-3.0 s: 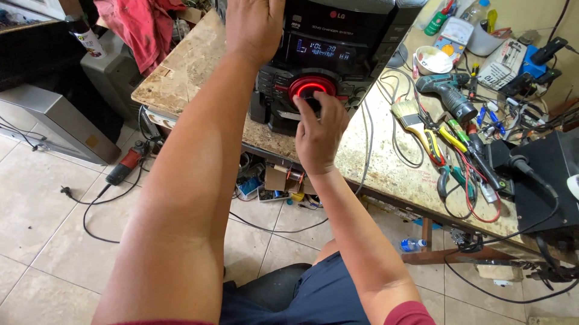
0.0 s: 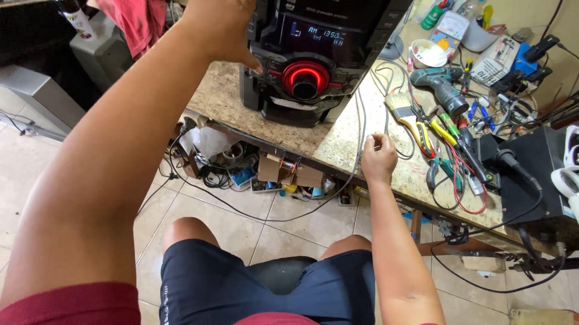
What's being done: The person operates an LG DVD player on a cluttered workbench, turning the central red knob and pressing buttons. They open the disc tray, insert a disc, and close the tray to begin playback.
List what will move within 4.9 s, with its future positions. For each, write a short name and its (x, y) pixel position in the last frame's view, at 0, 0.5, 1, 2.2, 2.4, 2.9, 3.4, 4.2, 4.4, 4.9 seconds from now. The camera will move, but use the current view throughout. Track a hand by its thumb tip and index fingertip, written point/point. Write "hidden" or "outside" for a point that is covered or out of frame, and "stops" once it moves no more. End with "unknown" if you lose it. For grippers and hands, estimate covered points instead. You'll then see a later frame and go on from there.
right hand: (372, 138)/(370, 139) (367, 139)/(368, 140) (367, 138)/(367, 140) (366, 139)/(367, 139) (366, 138)/(367, 140) (367, 138)/(367, 139) (366, 139)/(367, 140) (368, 138)/(368, 138) (370, 136)/(369, 135) (350, 103)/(341, 105)

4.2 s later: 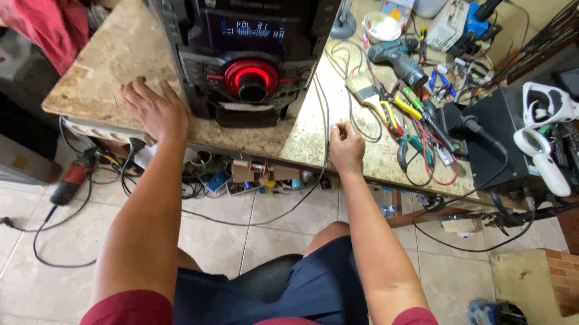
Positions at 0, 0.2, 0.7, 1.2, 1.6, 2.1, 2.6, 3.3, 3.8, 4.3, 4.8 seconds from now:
left hand: (165, 85)/(146, 81) (167, 97)/(151, 90) (166, 101)/(157, 100) (168, 102)/(158, 101) (167, 101)/(157, 100) (166, 102)/(157, 100) (166, 101)/(159, 98) (220, 108)/(203, 99) (272, 91)/(250, 84) (233, 89)/(262, 99) (247, 102)/(278, 84)
right hand: (334, 129)/(334, 130) (335, 128)/(334, 127) (308, 97)/(298, 101) (302, 94)/(303, 99) (305, 96)/(307, 97) (306, 94)/(299, 101) (332, 120)/(333, 121) (325, 117)/(326, 120) stops

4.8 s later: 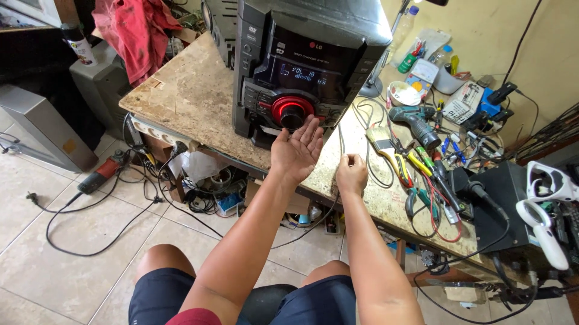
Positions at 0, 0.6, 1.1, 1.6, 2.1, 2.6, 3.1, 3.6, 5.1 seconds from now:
left hand: (282, 128)/(311, 119) (276, 116)/(313, 113) (307, 128)/(296, 110) (280, 114)/(294, 127) (291, 112)/(284, 122) (312, 129)/(319, 122) (301, 124)/(293, 112) (300, 132)/(299, 117) unknown

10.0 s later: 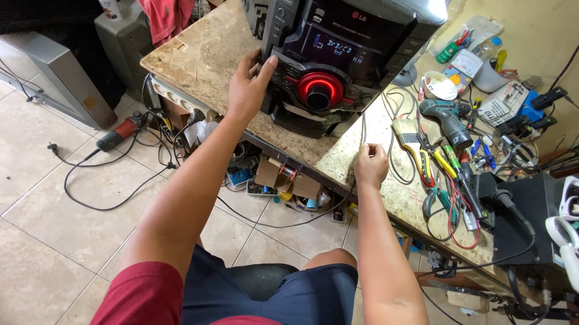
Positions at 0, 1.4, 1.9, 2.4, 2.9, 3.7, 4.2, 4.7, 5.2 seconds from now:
left hand: (273, 59)/(262, 49) (270, 63)/(260, 50) (256, 79)/(256, 61) (274, 99)/(259, 69) (279, 102)/(267, 70) stops

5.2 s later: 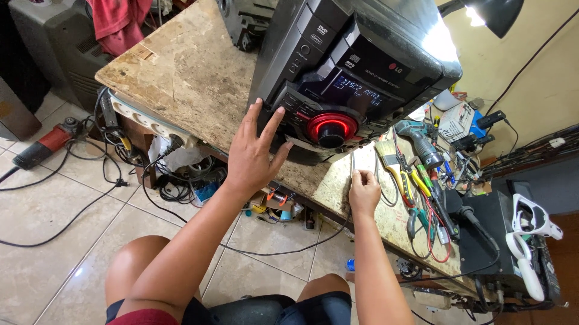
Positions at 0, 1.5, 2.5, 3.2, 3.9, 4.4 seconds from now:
left hand: (290, 140)/(282, 106) (277, 125)/(254, 88) (233, 96)/(208, 72) (292, 143)/(285, 110) (293, 137)/(287, 103) (296, 134)/(288, 102)

